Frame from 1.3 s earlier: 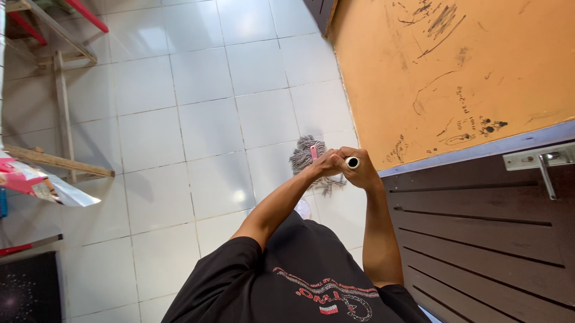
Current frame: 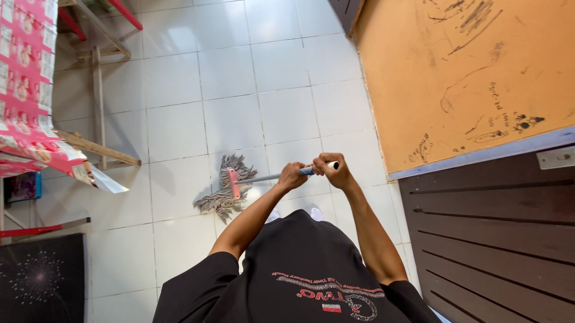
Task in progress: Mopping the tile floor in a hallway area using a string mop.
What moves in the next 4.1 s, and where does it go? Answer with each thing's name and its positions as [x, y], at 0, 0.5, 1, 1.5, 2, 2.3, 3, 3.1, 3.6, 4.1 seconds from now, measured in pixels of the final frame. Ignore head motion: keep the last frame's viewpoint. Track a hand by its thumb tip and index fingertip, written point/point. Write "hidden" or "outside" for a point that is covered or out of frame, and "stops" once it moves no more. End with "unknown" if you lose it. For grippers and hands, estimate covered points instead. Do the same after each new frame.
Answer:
gray string mop with pink clamp and long handle: [235, 183] [331, 162] [324, 162] [258, 170] [219, 186] [239, 187] [358, 165] [363, 161] [313, 171] [237, 188]
left hand: [306, 172]/[308, 171] [361, 169]/[361, 167] [360, 170]/[354, 170] [319, 172]/[321, 170] [292, 179]/[292, 177] [307, 178]/[307, 176] [386, 169]/[386, 165] [387, 170]/[383, 172] [358, 174]/[357, 172] [302, 190]/[304, 186]
right hand: [314, 159]/[323, 172] [341, 160]/[348, 166] [349, 158]/[357, 167] [323, 161]/[330, 171] [300, 166]/[307, 178] [314, 165]/[323, 177] [373, 161]/[387, 168] [372, 161]/[383, 167] [355, 165]/[364, 172] [309, 178]/[314, 188]

